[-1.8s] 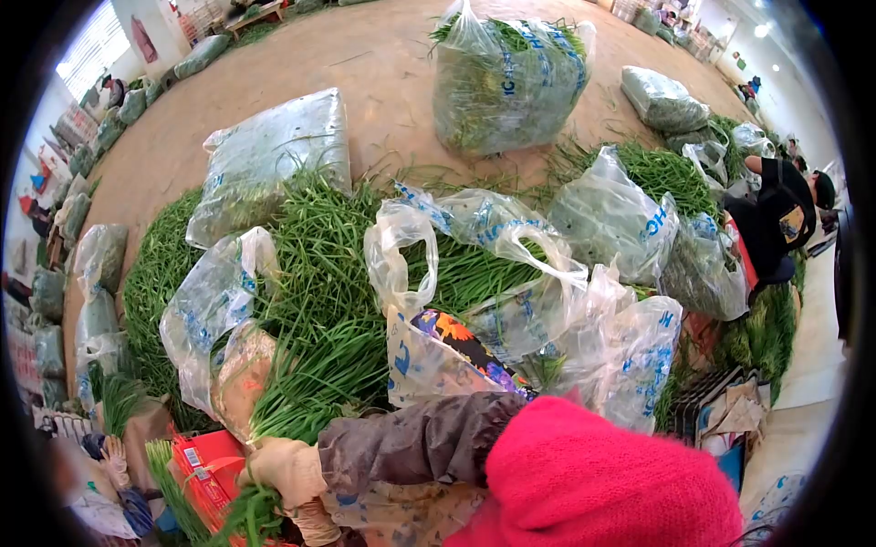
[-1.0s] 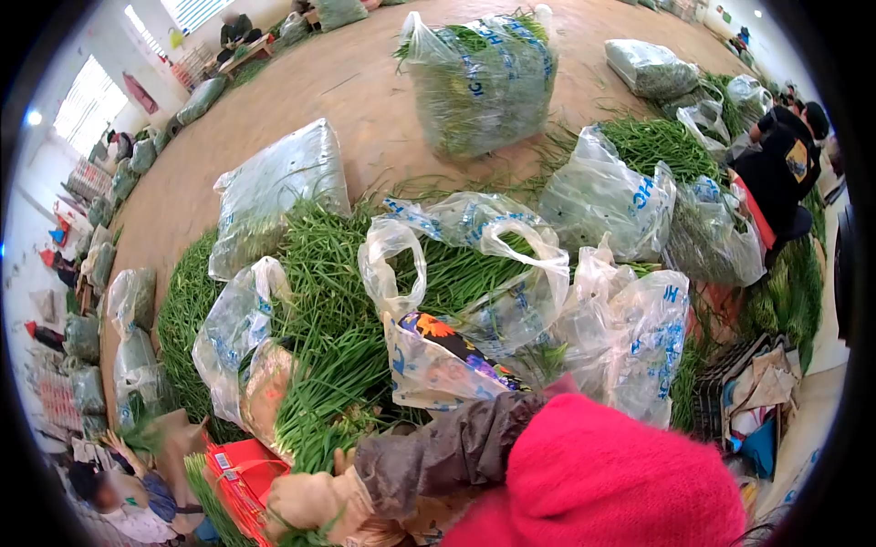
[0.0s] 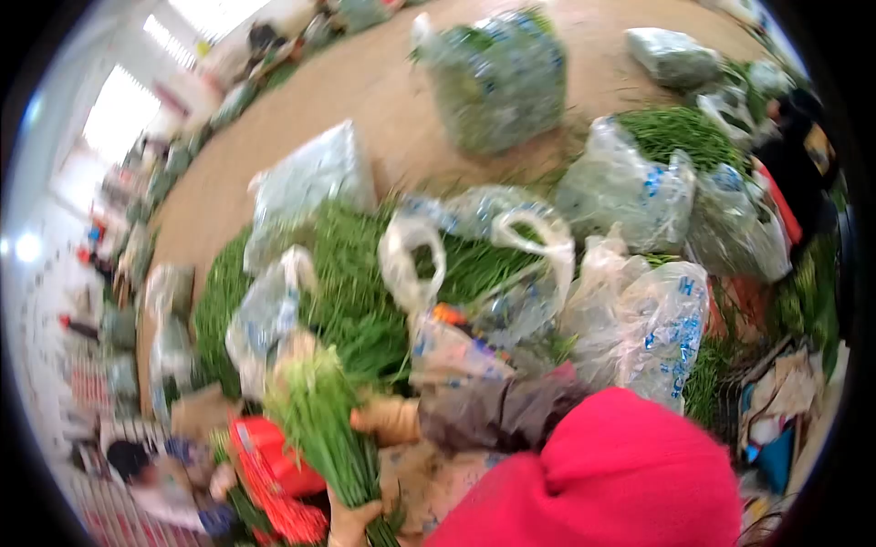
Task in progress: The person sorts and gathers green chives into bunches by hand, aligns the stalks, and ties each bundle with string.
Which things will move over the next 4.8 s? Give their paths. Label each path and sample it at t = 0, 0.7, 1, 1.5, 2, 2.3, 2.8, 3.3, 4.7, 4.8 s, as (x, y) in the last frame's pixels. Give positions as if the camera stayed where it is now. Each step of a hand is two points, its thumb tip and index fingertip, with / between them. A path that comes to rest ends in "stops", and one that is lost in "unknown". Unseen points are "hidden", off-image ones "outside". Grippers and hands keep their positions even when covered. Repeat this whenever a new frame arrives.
bunch of green chives: (328, 435) (390, 461) (381, 477) (390, 473) (383, 500) (381, 508) (376, 483) (374, 491) (375, 476) (371, 475)
left hand: (375, 500)/(373, 476) (415, 531)/(396, 502) (411, 534)/(396, 508) (400, 533)/(373, 512) outside/(360, 527) (371, 542)/(355, 512) outside/(343, 515) outside/(339, 517) (397, 523)/(359, 508) (398, 521)/(355, 507)
right hand: (355, 417)/(320, 409) (381, 320)/(372, 323) (351, 436)/(356, 419) (394, 403)/(393, 398) (380, 382)/(391, 364) (368, 491)/(363, 470) (374, 358)/(365, 364) (348, 451)/(336, 436) (346, 446)/(357, 434) (363, 458)/(371, 441)

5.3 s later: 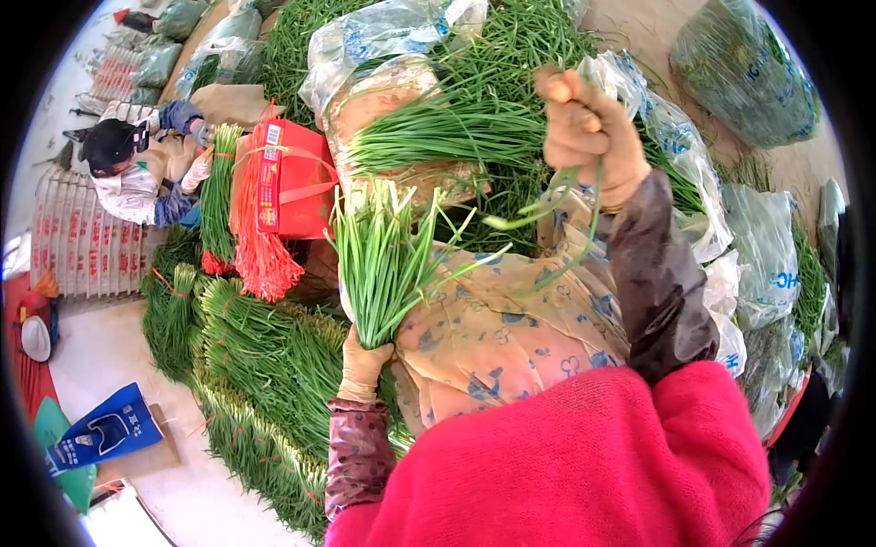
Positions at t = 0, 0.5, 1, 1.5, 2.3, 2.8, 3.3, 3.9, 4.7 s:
bunch of green chives: (383, 273) (390, 270) (402, 264) (410, 263) (413, 262) (417, 270) (411, 269) (408, 265) (427, 270)
left hand: (390, 343)/(377, 318) (394, 339)/(379, 312) (398, 331)/(372, 302) (400, 330)/(373, 303) (402, 333)/(377, 302) (405, 332)/(369, 295) (400, 336)/(367, 303) stops
right hand: (577, 78)/(561, 98) (462, 188)/(465, 186) (432, 259)/(444, 265) (431, 212)/(444, 177) (451, 236)/(455, 230) (486, 276)/(495, 291) (485, 176)/(485, 192) (410, 248)/(426, 248) (443, 210)/(451, 182)

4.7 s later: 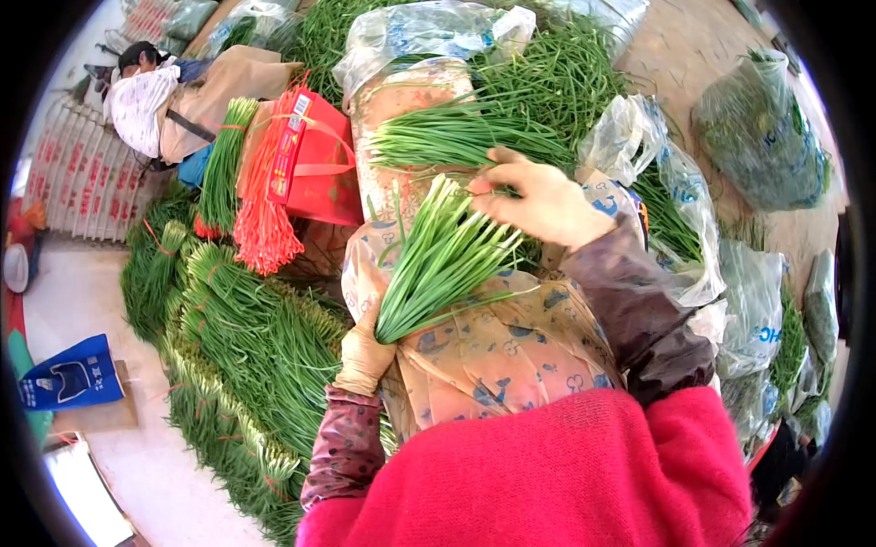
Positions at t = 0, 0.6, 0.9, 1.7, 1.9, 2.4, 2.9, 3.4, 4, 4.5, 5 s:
bunch of green chives: (435, 269) (443, 273) (446, 274) (424, 289) (415, 280) (403, 271) (411, 264) (421, 268) (414, 263) (395, 255) (384, 261)
left hand: (396, 330)/(376, 295) (394, 327)/(392, 288) (395, 325)/(395, 288) (379, 346)/(380, 315) (380, 349)/(384, 322) (381, 346)/(382, 319) (392, 332)/(391, 303) (389, 335)/(387, 302) (384, 337)/(385, 306) (385, 354)/(400, 328) (381, 360)/(391, 346)
right hand: (480, 209)/(487, 185) (484, 200)/(497, 195) (506, 207)/(505, 165) (451, 206)/(451, 196) (496, 150)/(484, 153) (509, 180)/(510, 181) (457, 234)/(470, 221) (587, 160)/(594, 157) (497, 232)/(482, 208) (511, 201)/(516, 213) (501, 199)/(492, 159)

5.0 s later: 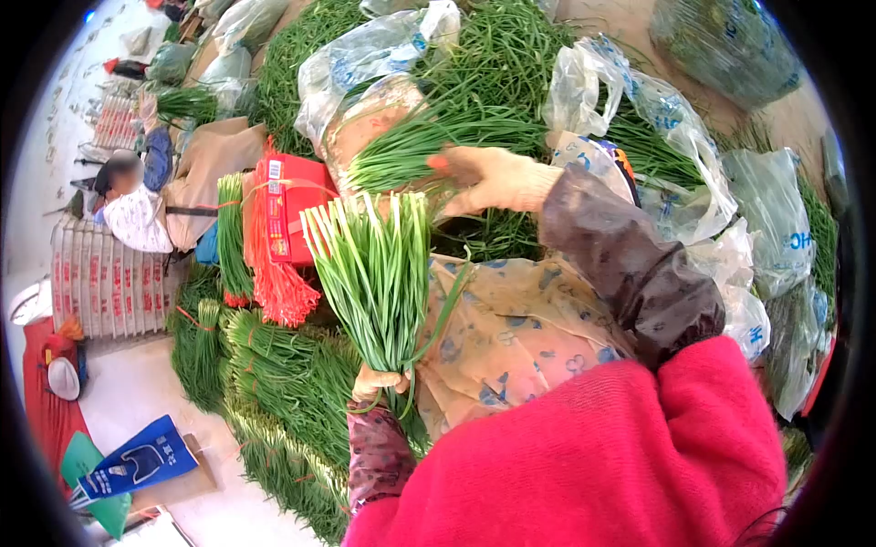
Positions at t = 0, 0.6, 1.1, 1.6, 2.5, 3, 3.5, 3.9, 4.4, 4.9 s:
bunch of green chives: (378, 290) (370, 302) (347, 300) (379, 276) (456, 306) (499, 288) (513, 296) (493, 291) (478, 287) (474, 294)
left hand: (397, 378)/(406, 363) (393, 387)/(408, 362) (377, 400)/(399, 372) (420, 389)/(424, 343) (370, 362)/(357, 282) (484, 323)/(496, 272) (518, 327)/(520, 273) (478, 320)/(487, 282) (456, 314)/(463, 278) (449, 308)/(466, 290)
right hand: (452, 204)/(438, 167) (459, 198)/(456, 187) (433, 213)/(439, 190) (418, 202)/(381, 172) (473, 210)/(410, 212) (526, 225)/(473, 195) (508, 242)/(497, 231) (559, 89)/(557, 78) (538, 217)/(528, 174) (523, 242)/(504, 196)

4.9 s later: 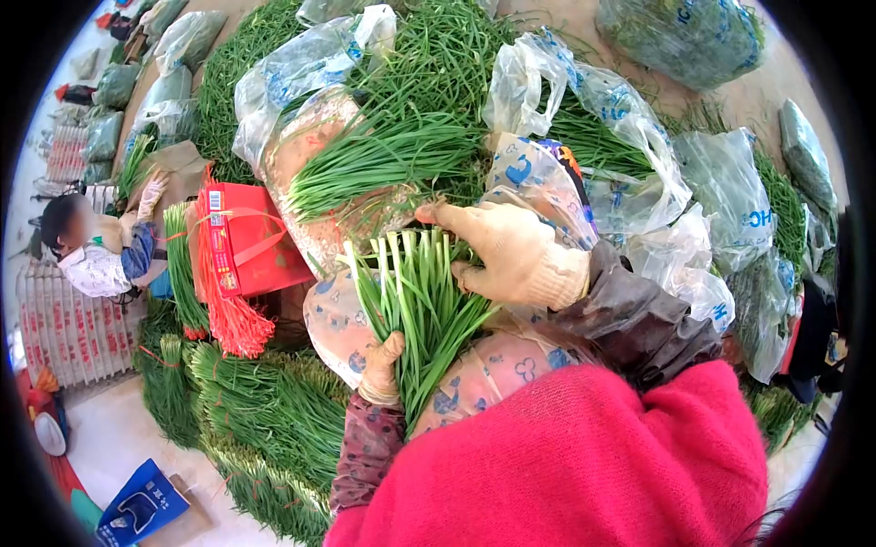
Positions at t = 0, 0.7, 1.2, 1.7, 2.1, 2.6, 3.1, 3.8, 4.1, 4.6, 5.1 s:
bunch of green chives: (422, 317) (451, 311) (453, 310) (446, 312) (423, 322) (428, 323) (404, 337) (415, 324) (415, 316) (419, 321) (393, 174)
left hand: (398, 336)/(414, 312) (428, 336)/(425, 305) (436, 338)/(429, 297) (428, 343)/(431, 302) (391, 359)/(422, 322) (399, 357)/(420, 323) (379, 364)/(393, 340) (392, 360)/(405, 334) (403, 342)/(397, 302) (427, 337)/(393, 283) (399, 345)/(390, 312)
right hand: (464, 268)/(441, 222) (460, 115)/(455, 112) (420, 166)/(426, 163) (384, 161)/(382, 155) (477, 190)/(455, 168) (485, 94)/(473, 96) (535, 151)/(527, 135) (511, 254)/(464, 190) (444, 303)/(407, 219) (381, 258)/(379, 234) outside

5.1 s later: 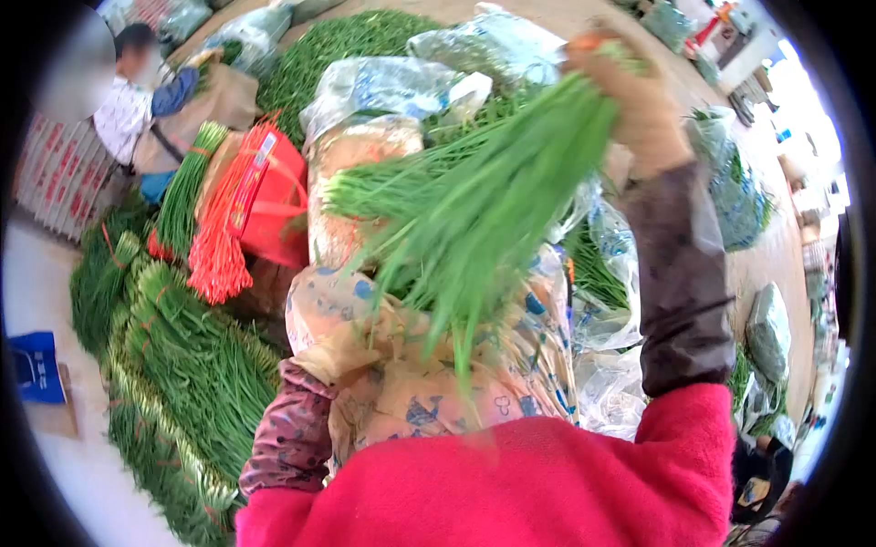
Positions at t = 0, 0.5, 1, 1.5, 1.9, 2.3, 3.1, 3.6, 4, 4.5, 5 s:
bunch of green chives: (500, 205) (421, 203) (404, 266) (356, 261) (353, 279) (313, 298) (302, 317) (263, 288) (390, 236) (484, 191) (418, 158)
left hand: (383, 350)/(385, 320) (446, 259)/(368, 89) (379, 209)/(368, 172) (326, 214)/(336, 203) (260, 238)/(247, 197) (220, 291)/(197, 227) (218, 324)/(183, 242) (266, 290)/(208, 206) (342, 231)/(314, 194) (411, 271)/(394, 233) (437, 323)/(450, 311)
right hand: (580, 53)/(575, 37) (341, 112)/(323, 79) (299, 157)/(315, 88) (408, 295)/(409, 271) (401, 413)/(384, 407) (452, 347)/(435, 325) (382, 322)/(384, 324) (290, 336)/(291, 209) (385, 276)/(384, 238) (475, 195)/(471, 190) (407, 164)/(393, 134)

